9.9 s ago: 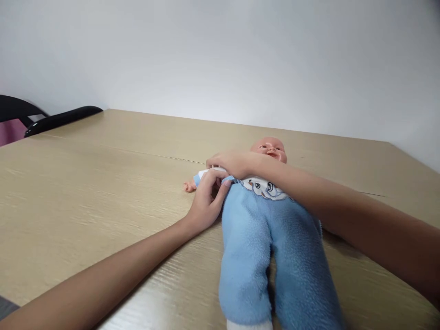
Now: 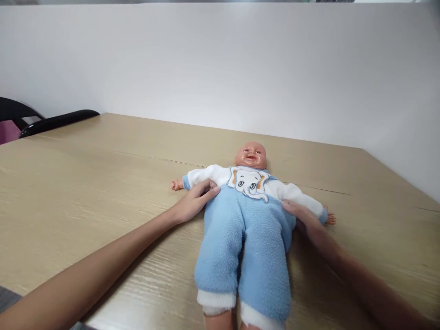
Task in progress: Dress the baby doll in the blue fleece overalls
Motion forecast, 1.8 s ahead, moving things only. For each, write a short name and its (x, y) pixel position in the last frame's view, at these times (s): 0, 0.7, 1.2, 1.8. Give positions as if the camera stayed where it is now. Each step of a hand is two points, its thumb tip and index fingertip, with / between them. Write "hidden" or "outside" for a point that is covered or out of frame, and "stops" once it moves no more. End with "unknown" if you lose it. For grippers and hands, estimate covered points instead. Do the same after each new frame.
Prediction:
baby doll in blue fleece overalls: (247, 206) (247, 206) (242, 206) (235, 204)
left hand: (221, 187)/(214, 196) (265, 188)/(266, 183) (285, 203)/(289, 185) (275, 177)/(274, 168)

